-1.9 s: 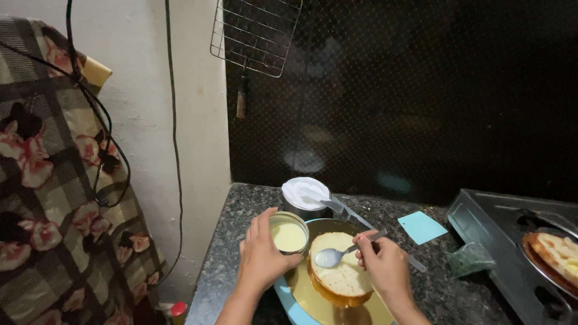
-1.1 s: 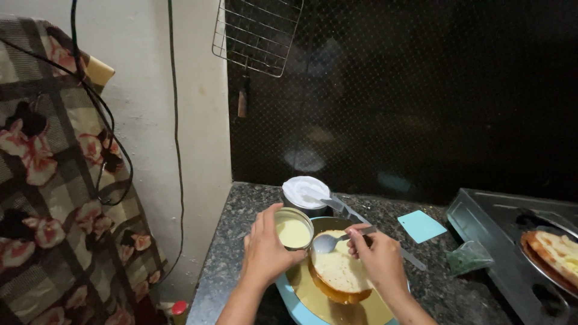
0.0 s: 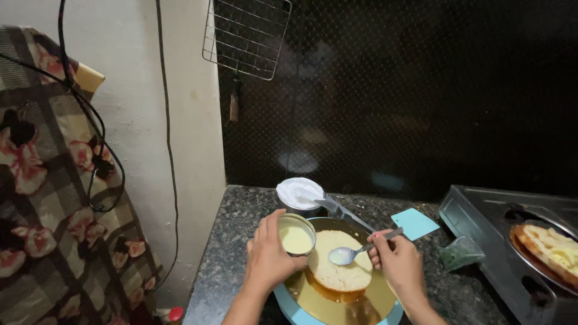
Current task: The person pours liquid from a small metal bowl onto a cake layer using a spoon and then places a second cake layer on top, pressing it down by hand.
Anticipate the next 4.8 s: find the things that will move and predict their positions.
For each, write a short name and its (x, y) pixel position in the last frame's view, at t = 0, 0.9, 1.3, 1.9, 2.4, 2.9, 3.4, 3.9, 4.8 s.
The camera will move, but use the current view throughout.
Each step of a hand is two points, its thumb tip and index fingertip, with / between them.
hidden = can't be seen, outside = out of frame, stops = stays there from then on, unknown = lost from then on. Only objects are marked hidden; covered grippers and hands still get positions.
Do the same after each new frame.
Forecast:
small metal bowl: (295, 237) (296, 235) (306, 238) (297, 239) (296, 239) (295, 239) (296, 239) (308, 244) (302, 239)
metal spoon: (362, 248) (348, 246) (335, 236) (364, 247) (369, 259) (364, 259) (363, 261) (353, 234) (368, 252)
left hand: (304, 262)/(280, 207) (303, 262)/(281, 208) (313, 266)/(293, 210) (305, 267)/(282, 212) (305, 267)/(281, 211) (304, 266)/(281, 212) (305, 266)/(281, 211) (316, 272)/(296, 217) (310, 266)/(287, 210)
right hand: (377, 235)/(370, 240) (361, 237)/(355, 240) (346, 223)/(339, 229) (381, 234)/(373, 240) (384, 245)/(376, 249) (377, 243)/(370, 249) (374, 247)/(369, 253) (369, 225)/(360, 228) (385, 238)/(377, 244)

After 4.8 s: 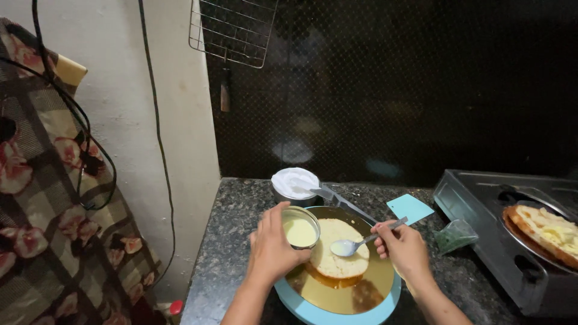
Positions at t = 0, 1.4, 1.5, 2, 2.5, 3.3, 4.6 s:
small metal bowl: (299, 229) (303, 231) (303, 230) (308, 233) (313, 234) (305, 232) (305, 229)
metal spoon: (365, 240) (386, 249) (386, 246) (369, 220) (346, 226) (386, 248) (382, 242)
left hand: (308, 255)/(284, 202) (310, 257)/(287, 203) (310, 258)/(287, 204) (314, 259)/(293, 204) (321, 264)/(301, 208) (312, 257)/(289, 202) (312, 256)/(290, 203)
right hand: (381, 226)/(373, 231) (396, 235)/(391, 240) (397, 234)/(391, 239) (388, 213)/(376, 215) (363, 213)/(354, 217) (398, 234)/(391, 241) (396, 231)/(387, 235)

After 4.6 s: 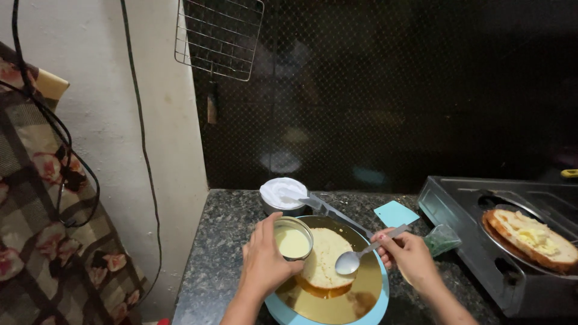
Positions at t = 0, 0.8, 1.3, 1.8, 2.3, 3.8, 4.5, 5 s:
small metal bowl: (292, 239) (292, 241) (298, 245) (292, 243) (293, 241) (262, 232) (262, 232) (270, 232)
metal spoon: (369, 248) (351, 230) (328, 238) (361, 251) (370, 253) (333, 239) (365, 236) (361, 243)
left hand: (299, 266)/(276, 213) (300, 268)/(275, 212) (304, 274)/(285, 215) (300, 270)/(277, 213) (300, 268)/(278, 212) (273, 254)/(246, 206) (273, 254)/(246, 206) (281, 257)/(254, 207)
right hand: (383, 237)/(374, 241) (367, 219)/(357, 222) (340, 224)/(334, 230) (374, 238)/(366, 242) (384, 242)/(376, 246) (340, 222)/(337, 230) (380, 225)/(374, 231) (376, 232)/(367, 235)

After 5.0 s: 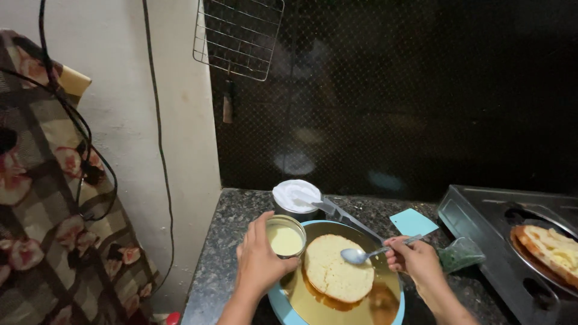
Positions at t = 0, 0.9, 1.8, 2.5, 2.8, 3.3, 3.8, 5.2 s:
small metal bowl: (284, 237) (291, 236) (260, 218) (242, 232) (242, 233) (238, 241) stops
metal spoon: (377, 252) (309, 228) (276, 221) (259, 226) stops
left hand: (295, 263)/(269, 210) (303, 259)/(276, 212) (275, 235)/(248, 204) (260, 248)/(231, 224) (257, 246)/(228, 218) (315, 237)/(301, 224) (318, 239)/(301, 227) (318, 243)/(303, 232)
right hand: (394, 242)/(384, 245) (311, 223)/(310, 220) (286, 212)/(286, 215) (285, 209)/(289, 211) (317, 216)/(314, 213) (359, 238)/(358, 234) (367, 243)/(364, 237) (355, 249)/(356, 241)

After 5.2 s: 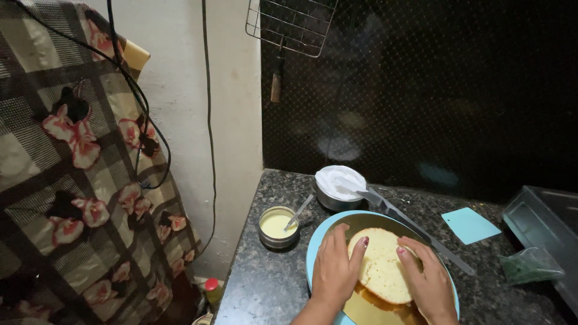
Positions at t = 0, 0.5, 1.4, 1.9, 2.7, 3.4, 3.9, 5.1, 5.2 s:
round sponge cake layer: (383, 267) (383, 268) (377, 266) (376, 268) (372, 266) (370, 267) stops
round gold cake board: (384, 274) (384, 274) (378, 275) (378, 277) (375, 275) (374, 276) (373, 277) stops
left hand: (364, 241)/(346, 226) (343, 230)/(341, 229) (340, 233)/(336, 231) (328, 221)/(326, 232) (333, 214)/(328, 230) (328, 210)/(324, 228) (332, 213)/(326, 227) (337, 222)/(321, 243) (338, 220)/(320, 243)
right hand: (403, 250)/(402, 241) (401, 252)/(397, 242) (373, 272)/(371, 245) (362, 275)/(361, 238) (358, 262)/(362, 241) (349, 266)/(351, 240) (342, 274)/(341, 250) (358, 254)/(363, 236) (365, 254)/(373, 239)

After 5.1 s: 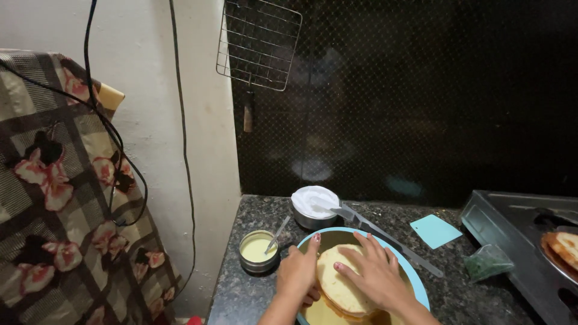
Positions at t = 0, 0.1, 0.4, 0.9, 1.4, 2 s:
left hand: (314, 236)/(302, 258) (315, 233)/(301, 258) (311, 230)/(303, 250) (309, 232)/(300, 255) (324, 230)/(321, 244) (332, 228)/(330, 238)
right hand: (337, 265)/(341, 248) (344, 264)/(351, 249) (352, 265)/(360, 251) (375, 264)/(374, 260) (390, 260)/(393, 246) (386, 276)/(386, 256)

